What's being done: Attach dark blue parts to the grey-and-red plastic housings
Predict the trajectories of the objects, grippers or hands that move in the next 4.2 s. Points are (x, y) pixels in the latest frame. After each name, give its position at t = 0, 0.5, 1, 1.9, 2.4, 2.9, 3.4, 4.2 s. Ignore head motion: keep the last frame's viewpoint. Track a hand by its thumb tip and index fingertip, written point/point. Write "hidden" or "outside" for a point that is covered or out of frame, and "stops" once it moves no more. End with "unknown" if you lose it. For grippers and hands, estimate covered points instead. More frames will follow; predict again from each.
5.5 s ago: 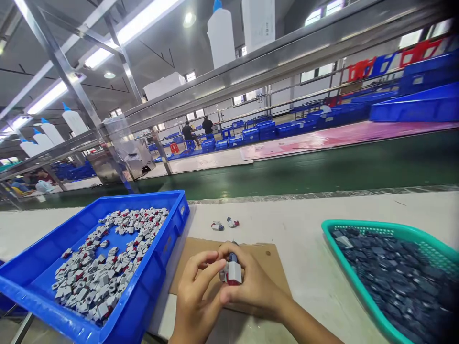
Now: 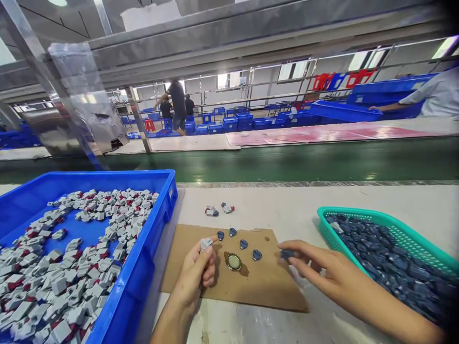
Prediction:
grey-and-red plastic housings: (206, 245) (207, 241) (204, 241) (210, 249) (213, 253) (214, 252) (207, 244) (215, 250)
small dark blue plastic part: (287, 254) (234, 256) (230, 260) (232, 245) (226, 250) (224, 255) (216, 241) (220, 244)
left hand: (214, 244)/(216, 240) (209, 244)/(208, 238) (207, 244)/(206, 240) (215, 252)/(212, 247) (218, 257)/(214, 251) (215, 256)/(212, 251) (209, 247)/(211, 240) (215, 252)/(221, 251)
right hand: (289, 257)/(277, 248) (238, 256)/(236, 262) (237, 259)/(236, 262) (234, 245)/(226, 239) (230, 253)/(222, 243) (227, 258)/(215, 248) (212, 264)/(209, 229) (212, 253)/(213, 238)

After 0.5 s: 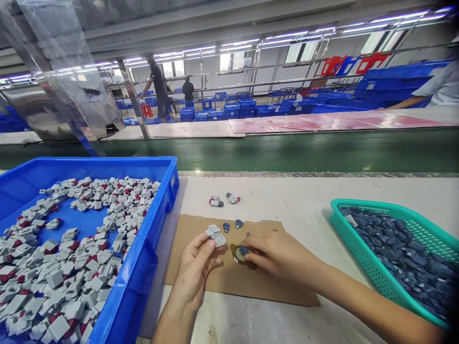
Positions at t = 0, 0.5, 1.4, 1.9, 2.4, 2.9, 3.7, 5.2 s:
grey-and-red plastic housings: (216, 235) (213, 236) (219, 244) (223, 248) (224, 248) (217, 238) (225, 245) (227, 248)
small dark blue plastic part: (244, 250) (238, 253) (245, 240) (239, 247) (237, 252) (227, 236) (230, 239) (232, 241)
left hand: (218, 238)/(216, 232) (217, 239)/(215, 234) (226, 247)/(221, 241) (229, 253)/(224, 245) (226, 252)/(222, 246) (219, 242)/(221, 234) (225, 247)/(232, 246) (225, 247)/(231, 249)
right hand: (248, 251)/(246, 256) (246, 253)/(244, 256) (248, 240)/(237, 233) (244, 250)/(234, 238) (241, 256)/(226, 244) (223, 262)/(219, 223) (221, 248)/(222, 231) (223, 250)/(236, 249)

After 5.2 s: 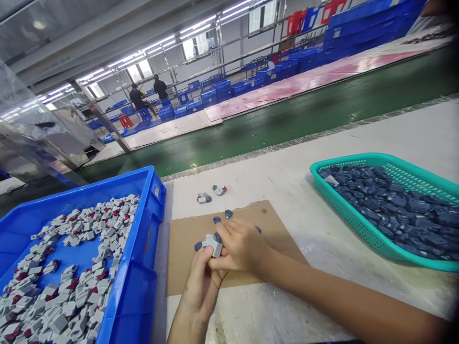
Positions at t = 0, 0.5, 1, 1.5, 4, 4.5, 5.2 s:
grey-and-red plastic housings: (213, 246) (213, 247) (214, 254) (195, 258) hidden hidden hidden
small dark blue plastic part: (217, 237) (218, 240) (220, 248) (187, 252) hidden hidden hidden
grey-and-red plastic housings: hidden hidden hidden hidden hidden (17, 277) (242, 320)
left hand: (211, 245)/(218, 245) (212, 247)/(219, 251) (214, 256)/(217, 245) (193, 254)/(197, 255) (75, 281)/(91, 266) (14, 293)/(22, 262) (218, 292)/(240, 294)
right hand: (209, 249)/(223, 243) (210, 251)/(224, 245) (207, 261)/(207, 231) (199, 270)/(199, 222) unknown

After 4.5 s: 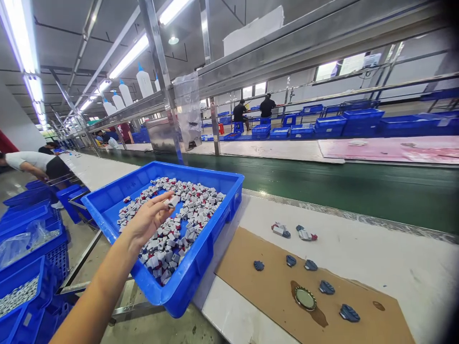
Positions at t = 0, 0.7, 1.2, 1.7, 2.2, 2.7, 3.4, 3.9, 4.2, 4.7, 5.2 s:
grey-and-red plastic housings: (173, 201) outside (294, 338) (287, 319) (283, 315) (287, 320) (284, 321) (288, 326) (286, 324) (277, 312) (277, 309)
small dark blue plastic part: hidden outside (330, 319) (305, 296) (306, 288) (308, 300) (299, 314) (300, 316) (299, 315) (287, 304) (285, 300)
left hand: (172, 207)/(175, 195) (287, 319)/outside outside/(295, 320) (295, 327)/(295, 316) (291, 322)/(291, 312) (296, 329)/(294, 317) (297, 329)/(296, 318) (299, 334)/(297, 320) (299, 333)/(297, 321) (286, 317)/(290, 315) (280, 311)/(288, 310)

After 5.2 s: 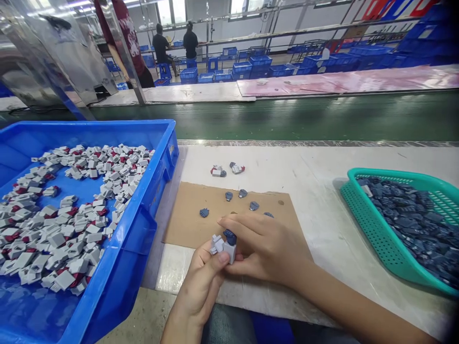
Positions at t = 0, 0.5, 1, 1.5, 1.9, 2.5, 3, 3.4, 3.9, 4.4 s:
grey-and-red plastic housings: (224, 247) (222, 244) (221, 240) (224, 239) (222, 253) (225, 260) (238, 288) (261, 274) (270, 257) (291, 262)
small dark blue plastic part: (229, 236) (227, 234) (227, 234) (229, 230) (214, 242) (214, 254) (248, 305) (277, 286) (271, 274) (288, 272)
left hand: (226, 249)/(232, 242) (226, 243)/(232, 241) (223, 240)/(228, 236) (219, 239)/(225, 228) (221, 254)/(225, 245) (218, 257)/(217, 249) (245, 292)/(241, 283) (271, 292)/(281, 283) (272, 275)/(273, 239) (288, 274)/(288, 235)
right hand: (221, 251)/(221, 225) (219, 248)/(215, 216) (215, 245)/(214, 217) (217, 249)/(216, 212) (224, 254)/(216, 228) (222, 256)/(218, 226) (243, 250)/(242, 286) (257, 246)/(251, 273) (270, 257)/(253, 257) (291, 281)/(293, 249)

